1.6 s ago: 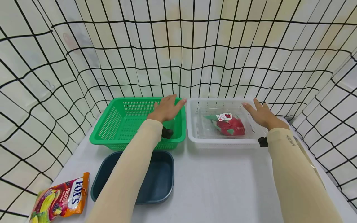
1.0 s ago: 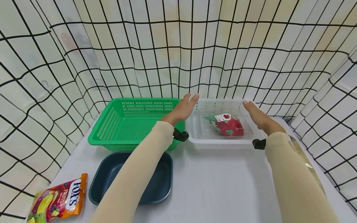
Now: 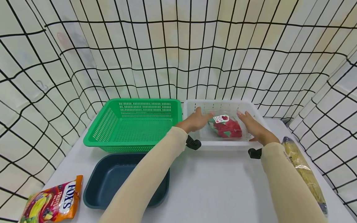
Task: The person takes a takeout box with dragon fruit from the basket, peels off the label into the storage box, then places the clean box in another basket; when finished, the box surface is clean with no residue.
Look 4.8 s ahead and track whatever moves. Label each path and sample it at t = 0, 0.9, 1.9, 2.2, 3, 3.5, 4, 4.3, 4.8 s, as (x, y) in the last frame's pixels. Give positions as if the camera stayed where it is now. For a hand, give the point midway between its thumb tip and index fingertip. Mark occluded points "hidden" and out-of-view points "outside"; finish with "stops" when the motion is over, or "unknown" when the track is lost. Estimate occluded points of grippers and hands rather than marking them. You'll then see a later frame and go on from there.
clear plastic takeout box with dragon fruit: (220, 126) (220, 125) (220, 125) (221, 124) (222, 122) (224, 119) (226, 117) (228, 119) (228, 130)
white and red sticker label: (221, 118) (221, 119) (221, 117) (222, 117) (223, 115) (224, 110) (227, 109) (228, 111) (229, 125)
left hand: (199, 110) (202, 123) (202, 122) (202, 122) (204, 120) (204, 116) (205, 115) (205, 119) (202, 134)
right hand: (234, 112) (228, 119) (227, 121) (227, 121) (230, 118) (232, 114) (234, 113) (236, 117) (242, 132)

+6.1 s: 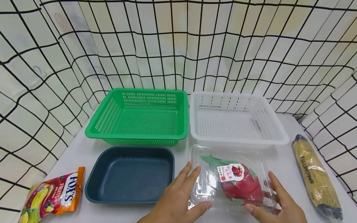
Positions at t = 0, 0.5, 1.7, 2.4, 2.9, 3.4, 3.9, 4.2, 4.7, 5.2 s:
left hand: (199, 180) (199, 181) (197, 180) (197, 180) (194, 175) (192, 173) unknown
right hand: (251, 184) (249, 184) (244, 180) (245, 178) (242, 163) (228, 163) (227, 166) stops

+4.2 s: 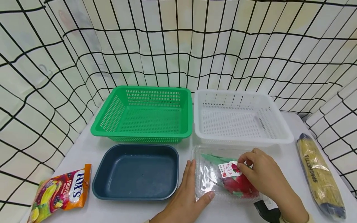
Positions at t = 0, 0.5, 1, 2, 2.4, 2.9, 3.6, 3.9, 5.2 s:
white and red sticker label: (230, 169) (230, 169) (230, 170) (226, 169) (217, 167) (178, 175) (149, 191) (148, 192) (145, 196)
left hand: (197, 172) (196, 172) (196, 172) (196, 172) (182, 167) (118, 148) (101, 154) stops
right hand: (231, 165) (230, 166) (229, 164) (225, 165) (215, 166) (178, 173) (146, 189) (144, 190) (142, 193)

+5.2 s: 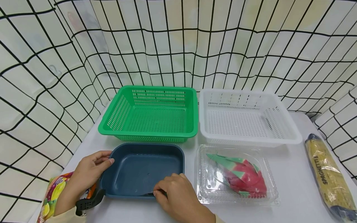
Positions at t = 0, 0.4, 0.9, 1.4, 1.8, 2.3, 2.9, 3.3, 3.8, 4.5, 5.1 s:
white and red sticker label: (151, 195) (150, 194) (150, 192) (144, 190) (145, 191) stops
left hand: (109, 155) (109, 155) (109, 155) (109, 155) (109, 155) (109, 155) (106, 148) (111, 141) (173, 174) (200, 187) (199, 184)
right hand: (148, 192) (148, 191) (148, 190) (147, 189) (149, 190) (149, 189) (153, 185) (186, 173) (234, 167) (253, 172) (256, 177)

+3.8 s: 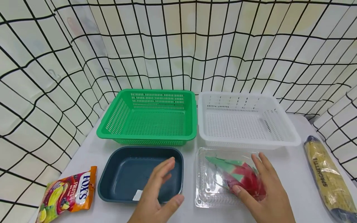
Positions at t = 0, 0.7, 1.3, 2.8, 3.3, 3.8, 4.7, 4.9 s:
clear plastic takeout box with dragon fruit: (234, 177) (234, 177) (234, 177) (235, 180) (237, 182) (238, 179) (185, 126) (173, 117)
left hand: (172, 177) (199, 190) (198, 187) (197, 188) (198, 194) (192, 194) (144, 135) (134, 125)
right hand: (234, 169) (253, 175) (255, 180) (255, 184) (264, 188) (270, 186) (208, 123) (194, 114)

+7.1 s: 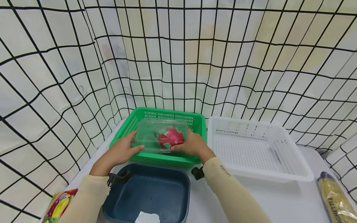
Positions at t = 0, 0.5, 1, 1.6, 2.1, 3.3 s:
left hand: (135, 138) (134, 139) (135, 139) (135, 139) (135, 137) (143, 128)
right hand: (172, 138) (172, 140) (173, 140) (174, 139) (173, 137) (178, 128)

